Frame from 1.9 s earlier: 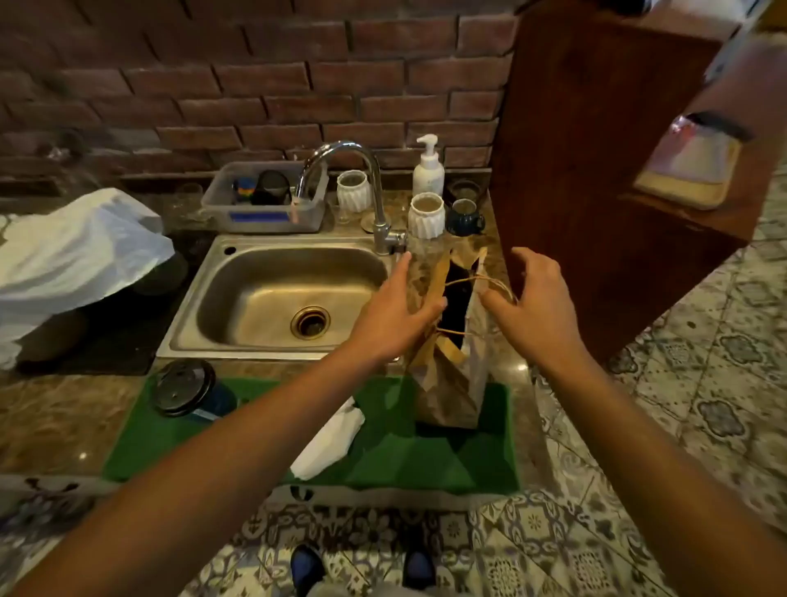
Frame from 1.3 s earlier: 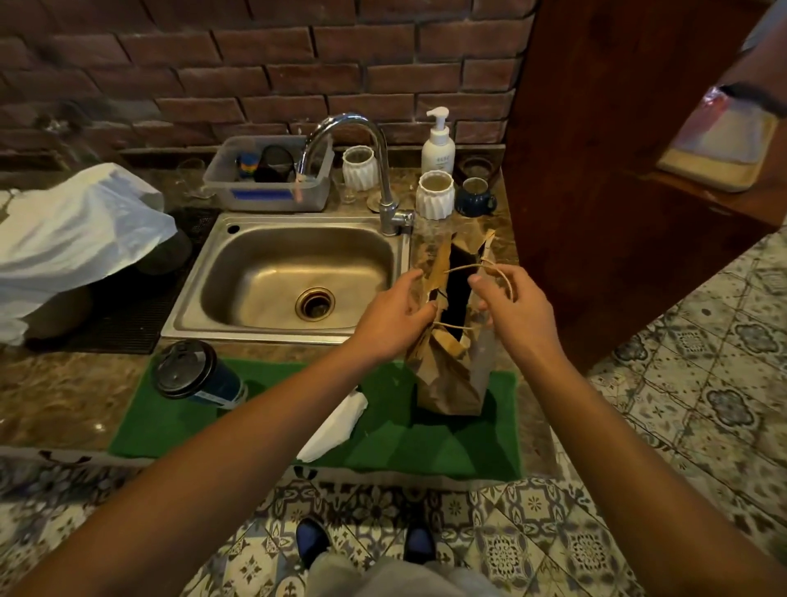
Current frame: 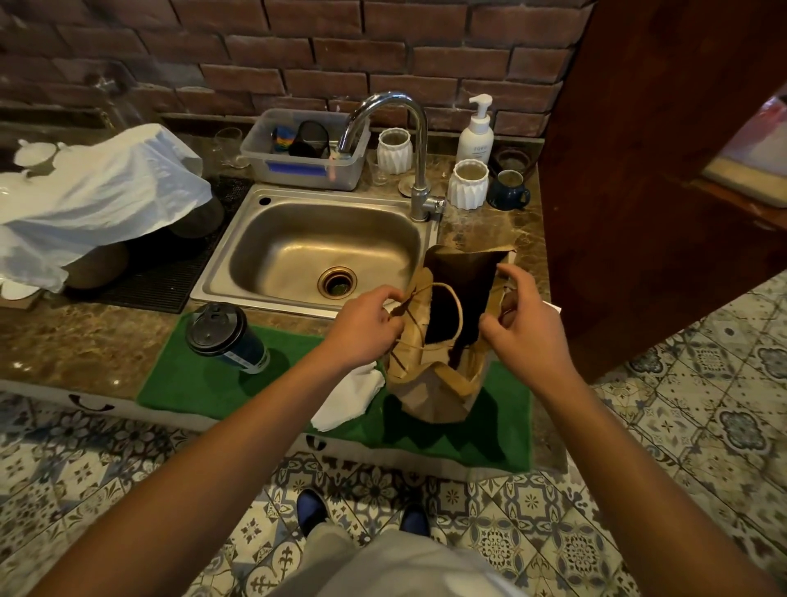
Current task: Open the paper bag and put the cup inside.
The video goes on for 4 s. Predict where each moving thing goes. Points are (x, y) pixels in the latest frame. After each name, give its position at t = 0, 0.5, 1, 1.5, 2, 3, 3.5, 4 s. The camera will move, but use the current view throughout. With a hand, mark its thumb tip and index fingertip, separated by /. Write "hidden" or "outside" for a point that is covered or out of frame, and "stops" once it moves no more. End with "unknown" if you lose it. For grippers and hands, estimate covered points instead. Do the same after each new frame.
brown paper bag: (448, 338) (461, 366) (455, 369) stops
blue cup with black lid: (226, 336) (226, 336) (226, 336) (226, 336) (226, 331) (216, 256) (354, 208) (521, 212)
left hand: (403, 320)/(407, 297) (414, 346)/(411, 318) (313, 319)/(307, 289) (186, 338)/(160, 287) (201, 345)/(195, 289) (178, 261)/(169, 211) (310, 211)/(323, 160) (409, 265)/(385, 219)
right hand: (482, 315)/(500, 262) (493, 338)/(508, 282) (364, 253)/(380, 195) (204, 337)/(228, 278) (202, 347)/(226, 293) (184, 279)/(229, 215) (322, 250)/(378, 154) (535, 199)/(554, 148)

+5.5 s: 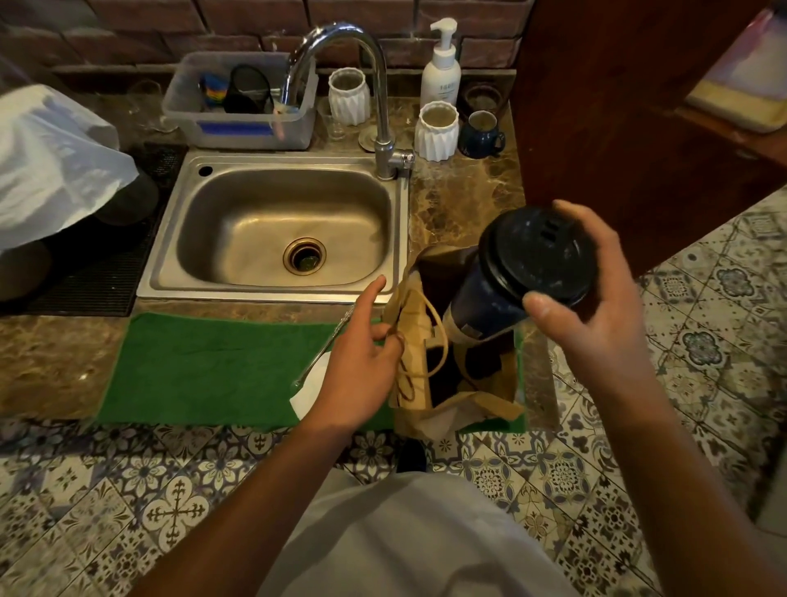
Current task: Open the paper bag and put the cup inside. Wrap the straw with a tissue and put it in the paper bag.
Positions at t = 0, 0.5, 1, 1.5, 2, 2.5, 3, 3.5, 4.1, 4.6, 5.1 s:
brown paper bag: (453, 357) (446, 351) (451, 347) (436, 351) (441, 334) (473, 289) (458, 272) stops
blue cup with black lid: (523, 271) (472, 322) (432, 323) (421, 320) (472, 265) stops
white tissue: (310, 388) (310, 388) (310, 388) (310, 388) (310, 388) (310, 388) (310, 388) (310, 388) (333, 379) (333, 387) (334, 374)
wrapped straw: (323, 348) (323, 348) (323, 348) (323, 348) (323, 348) (323, 348) (323, 348) (323, 348) (323, 348) (321, 327) (286, 318)
left hand: (397, 332)/(384, 271) (381, 326)/(367, 266) (377, 325)/(364, 269) (369, 324)/(357, 272) (378, 304)/(372, 251) (410, 252)/(394, 208) (364, 244)/(355, 219) (300, 340)/(296, 319) (318, 349)/(317, 340) (318, 362)/(316, 358) (314, 356)/(316, 359)
right hand: (534, 297)/(555, 208) (468, 375)/(460, 275) (444, 361)/(417, 290) (429, 327)/(420, 267) (507, 279)/(507, 251) (538, 231)/(539, 205) (470, 171)/(486, 133) (327, 313)/(324, 296) (355, 370)/(355, 327) (348, 383)/(350, 369) (341, 341)/(359, 326)

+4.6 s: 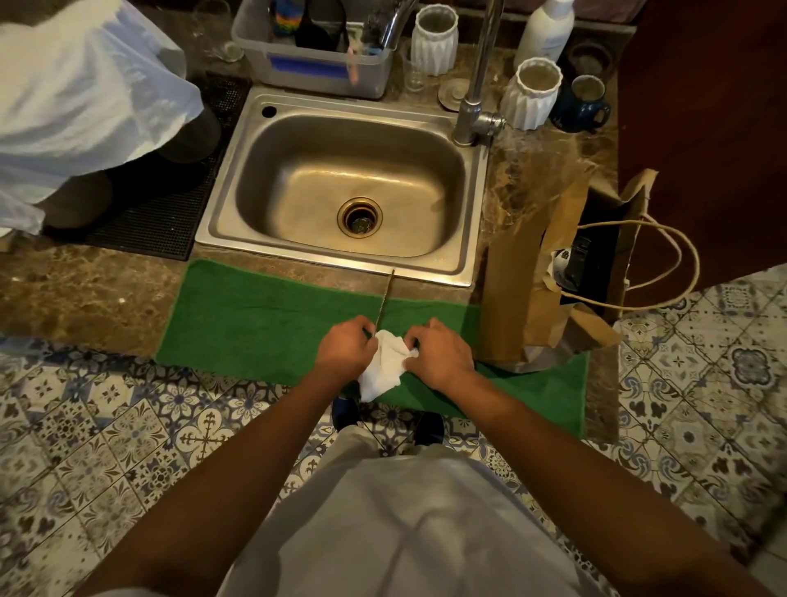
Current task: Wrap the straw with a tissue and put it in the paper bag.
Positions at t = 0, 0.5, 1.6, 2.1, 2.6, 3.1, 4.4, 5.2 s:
brown paper bag: (559, 277) (559, 277) (559, 277) (559, 277) (559, 277) (586, 301) (569, 291) (573, 286)
white tissue: (387, 364) (398, 356) (453, 401) (673, 340) (741, 288) outside (610, 284) (544, 301)
wrapped straw: (384, 303) (363, 298) (401, 370) (637, 309) outside outside hidden (538, 222)
left hand: (374, 336)/(371, 331) (380, 335)/(381, 338) (451, 365)/(452, 374) (569, 302)/(562, 317) (670, 380)/(668, 327) (590, 294)/(575, 272) (520, 266)/(524, 267) (516, 256)/(527, 255)
right hand: (404, 364)/(407, 349) (409, 323)/(424, 307) (481, 381)/(478, 355) (737, 353)/(720, 338) outside/(783, 274) outside (628, 268)/(621, 258) (584, 290)/(591, 270)

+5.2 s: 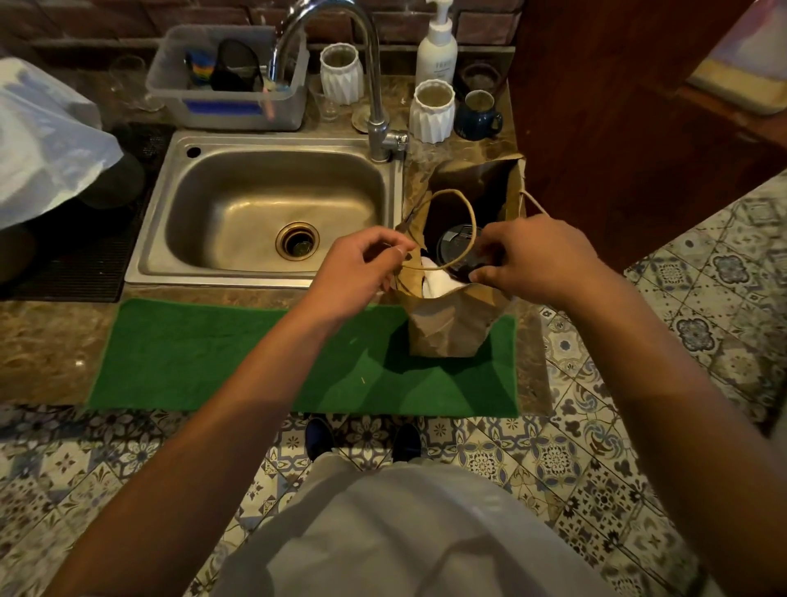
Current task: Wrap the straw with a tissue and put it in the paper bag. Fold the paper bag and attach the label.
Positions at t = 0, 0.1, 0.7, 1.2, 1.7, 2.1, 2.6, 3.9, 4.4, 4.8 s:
brown paper bag: (457, 265) (461, 264) (444, 266) (411, 259) (419, 287) (413, 293) (410, 298) (418, 308) (429, 295) (426, 294)
left hand: (401, 245)/(413, 243) (401, 244)/(413, 240) (453, 295)/(415, 224) (397, 309)/(379, 245) (359, 270)/(372, 239) (352, 288)/(351, 250) (324, 255)/(348, 235) (384, 296)/(387, 297) (382, 290)/(377, 306) (383, 287)/(375, 304)
right hand: (469, 268)/(475, 250) (470, 268)/(484, 262) (474, 267)/(469, 275) (397, 284)/(391, 271) (514, 247)/(505, 230) (444, 262)/(431, 246) (459, 263)/(435, 242) (416, 275)/(412, 271) (501, 228)/(502, 222) (523, 250)/(530, 266)

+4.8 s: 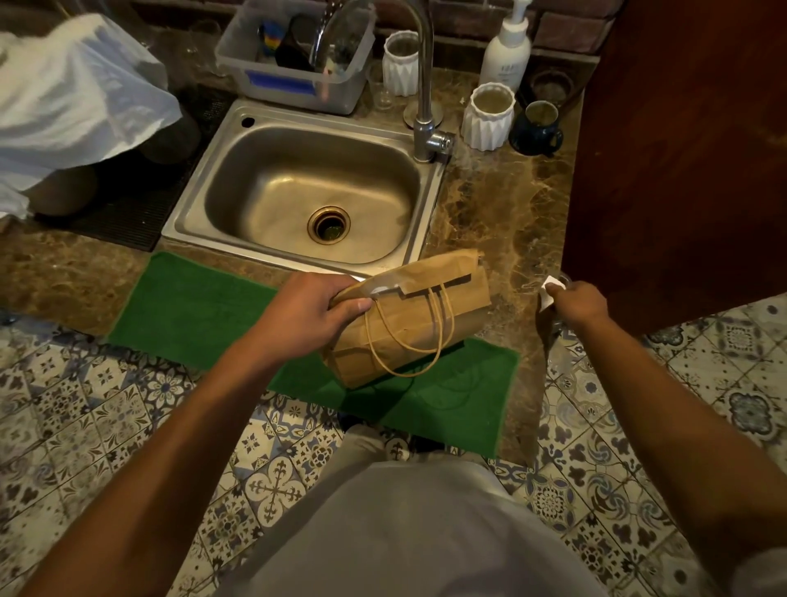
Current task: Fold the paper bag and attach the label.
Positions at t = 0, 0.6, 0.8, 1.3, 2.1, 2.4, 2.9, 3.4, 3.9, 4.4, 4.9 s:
small white label: (552, 288) (553, 286) (551, 285) (550, 285) (425, 284) (401, 303) (403, 303) (395, 303) (400, 309) (401, 311) (402, 317)
left hand: (368, 300)/(358, 315) (371, 297)/(358, 313) (372, 295)/(358, 314) (370, 293)/(360, 308) (376, 311)/(379, 319) (377, 333)/(384, 331) (378, 333)/(385, 328) (384, 340)/(396, 328) (390, 337)/(401, 326) (394, 298)/(391, 331) (399, 304)/(399, 330)
right hand: (548, 285)/(552, 303) (563, 286)/(560, 293) (570, 282)/(563, 294) (563, 285)/(560, 292) (421, 292)/(428, 294) (400, 303)/(404, 313) (391, 304)/(405, 312) (384, 297)/(398, 312) (385, 300)/(425, 331) (381, 310)/(430, 323) (382, 330)/(427, 331)

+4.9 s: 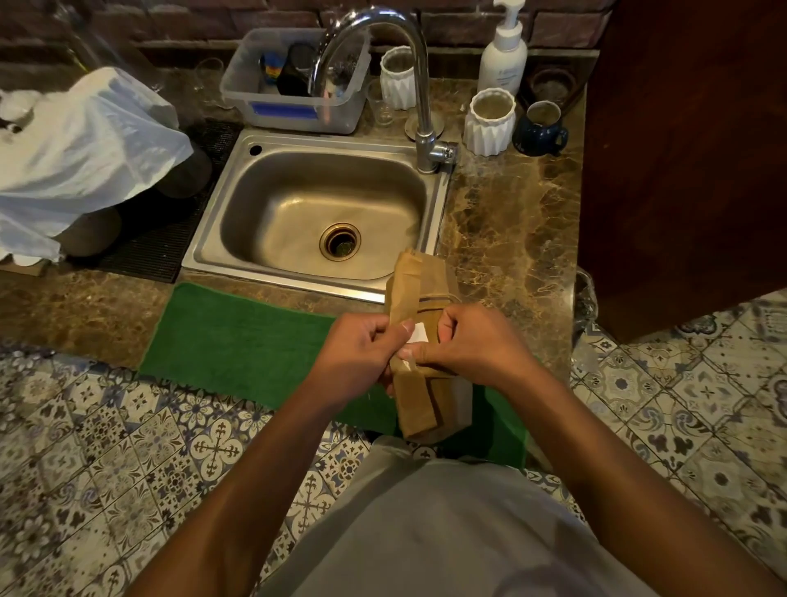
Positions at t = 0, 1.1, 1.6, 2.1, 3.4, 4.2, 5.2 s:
brown paper bag: (427, 345) (402, 354) (400, 347) (406, 346) (413, 351) stops
small white label: (416, 335) (405, 323) (401, 314) (403, 319) (417, 324) (416, 341) (400, 338)
left hand: (412, 323)/(414, 349) (398, 323)/(384, 331) (401, 314)/(389, 315) (407, 315)/(384, 331) (409, 317)/(393, 330) (405, 329)/(384, 346) (391, 345)/(386, 339)
right hand: (397, 350)/(443, 346) (407, 316)/(402, 281) (397, 315)/(408, 303) (404, 329)/(419, 303) (396, 338)/(418, 312) (403, 339)/(428, 312) (446, 334)/(440, 303)

